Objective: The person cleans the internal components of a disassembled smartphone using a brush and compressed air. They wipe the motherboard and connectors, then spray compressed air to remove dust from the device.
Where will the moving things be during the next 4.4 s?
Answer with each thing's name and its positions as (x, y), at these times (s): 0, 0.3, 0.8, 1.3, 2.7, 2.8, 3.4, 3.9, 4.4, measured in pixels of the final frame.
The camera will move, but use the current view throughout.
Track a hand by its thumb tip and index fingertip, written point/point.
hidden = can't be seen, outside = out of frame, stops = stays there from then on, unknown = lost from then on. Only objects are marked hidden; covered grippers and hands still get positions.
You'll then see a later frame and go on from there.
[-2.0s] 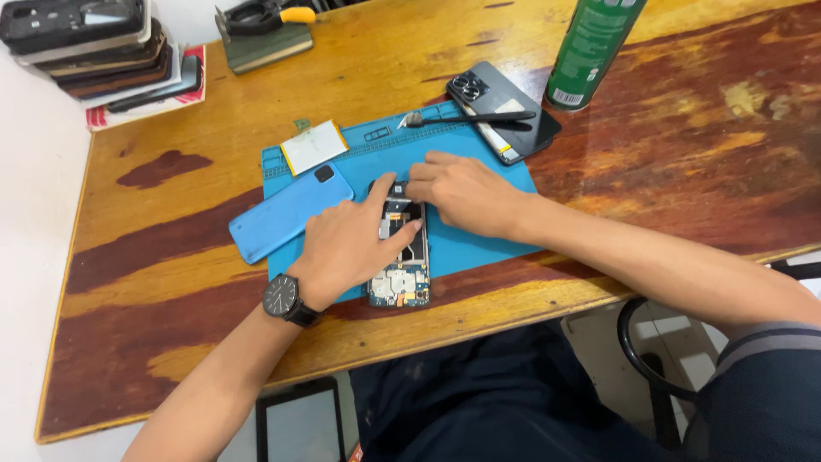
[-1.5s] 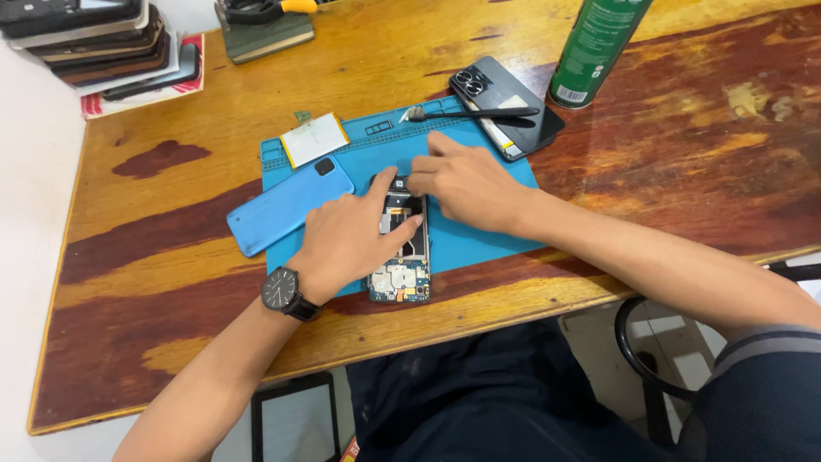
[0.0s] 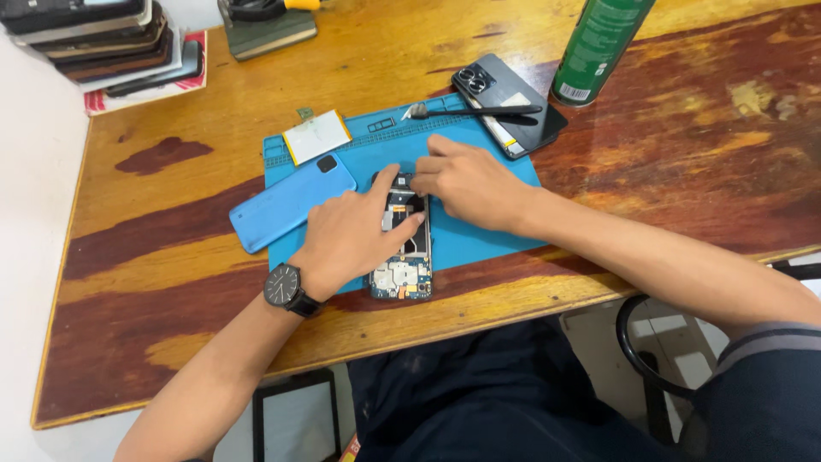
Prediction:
right hand: (444, 202)/(422, 195) (447, 205)/(420, 194) (446, 204)/(421, 194) (444, 202)/(419, 193) (431, 206)/(422, 197) (433, 207)/(427, 201) (427, 204)/(425, 196) (442, 192)/(417, 184) (433, 185)/(426, 183)

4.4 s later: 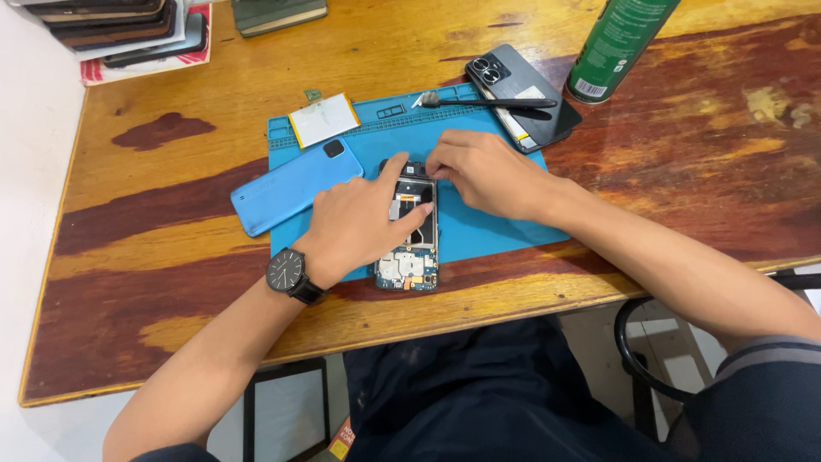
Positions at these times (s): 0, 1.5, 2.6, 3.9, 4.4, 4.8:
left hand: (429, 209)/(403, 154) (426, 214)/(379, 147) (425, 212)/(378, 146) (424, 210)/(379, 147) (412, 203)/(385, 142) (416, 210)/(388, 143)
right hand: (445, 174)/(437, 171) (447, 192)/(437, 183) (441, 193)/(438, 184) (447, 191)/(441, 185) (439, 191)/(440, 183) (435, 188)/(425, 175)

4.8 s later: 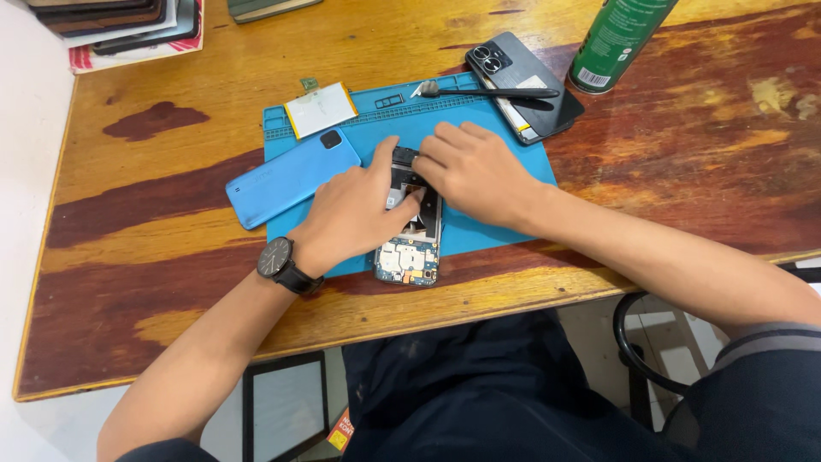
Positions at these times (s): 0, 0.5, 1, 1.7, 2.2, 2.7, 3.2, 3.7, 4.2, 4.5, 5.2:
left hand: (416, 202)/(387, 134) (425, 206)/(388, 147) (425, 206)/(387, 141) (425, 207)/(388, 146) (425, 208)/(388, 147) (425, 209)/(388, 150) (426, 209)/(389, 150) (426, 208)/(389, 152) (424, 205)/(387, 147) stops
right hand: (436, 180)/(425, 166) (439, 162)/(427, 154) (442, 170)/(428, 157) (445, 165)/(440, 162) (448, 168)/(436, 165) (450, 169)/(438, 166) stops

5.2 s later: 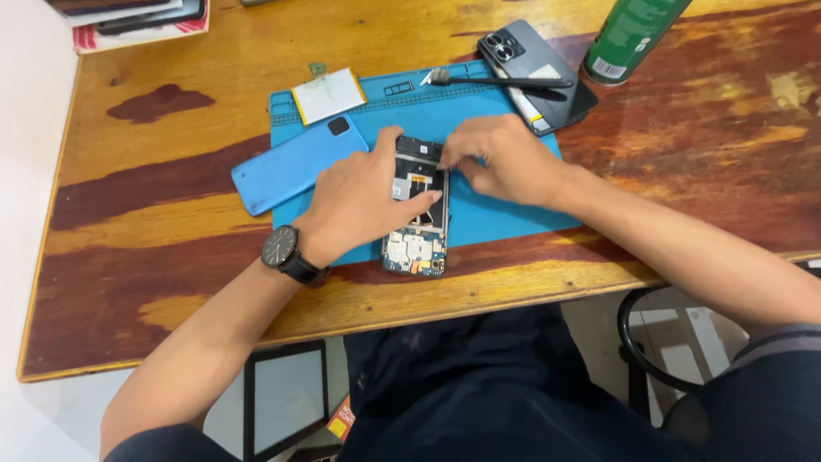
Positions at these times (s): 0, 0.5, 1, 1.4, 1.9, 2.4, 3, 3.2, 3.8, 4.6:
left hand: (431, 200)/(394, 139) (432, 199)/(394, 139) (430, 198)/(392, 141) (430, 199)/(394, 140) (430, 199)/(398, 127) (429, 195)/(446, 171) (434, 200)/(442, 171) (434, 191)/(439, 172) (430, 197)/(438, 175) (429, 197)/(419, 166)
right hand: (461, 167)/(446, 166) (458, 166)/(445, 165) (459, 165)/(446, 165) (461, 168)/(444, 168) (463, 170)/(446, 169) (467, 135)/(462, 133) (481, 188)/(467, 182) (478, 192)/(457, 188) (456, 172)/(444, 165) (450, 170)/(446, 165)

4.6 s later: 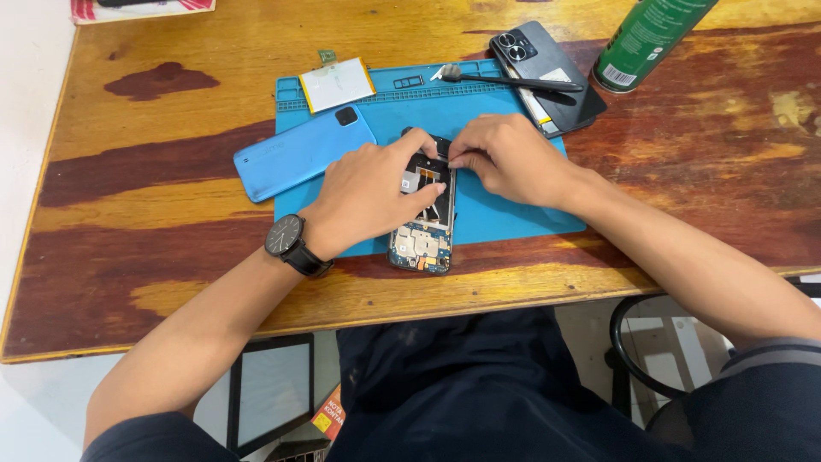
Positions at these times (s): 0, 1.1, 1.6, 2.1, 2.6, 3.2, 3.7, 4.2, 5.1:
right hand: (460, 164)/(456, 159) (466, 168)/(452, 165) (469, 168)/(451, 163) (472, 172)/(455, 168) (472, 171)/(455, 166) (477, 178)/(454, 168) (476, 177)/(453, 169) (478, 179)/(455, 171) (469, 184)/(451, 178)

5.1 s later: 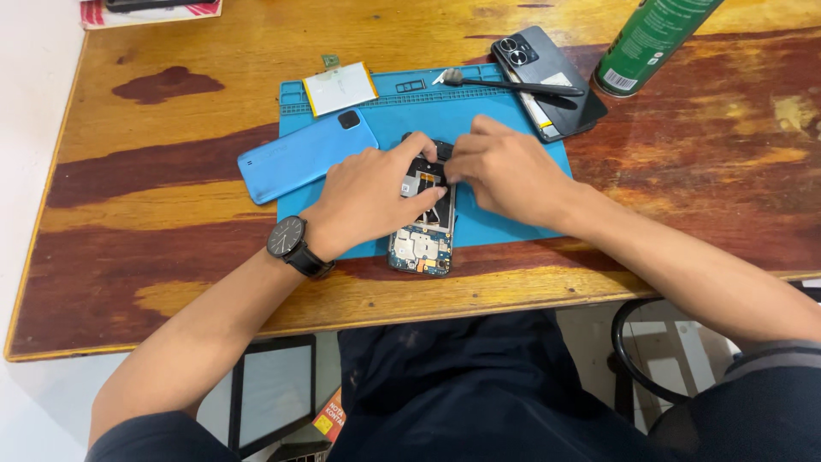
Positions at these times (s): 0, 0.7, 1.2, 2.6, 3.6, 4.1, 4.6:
right hand: (470, 185)/(452, 179) (479, 185)/(451, 177) (479, 186)/(451, 179) (471, 183)/(449, 179) (465, 163)/(456, 156) (464, 171)/(451, 159) (466, 181)/(454, 169)

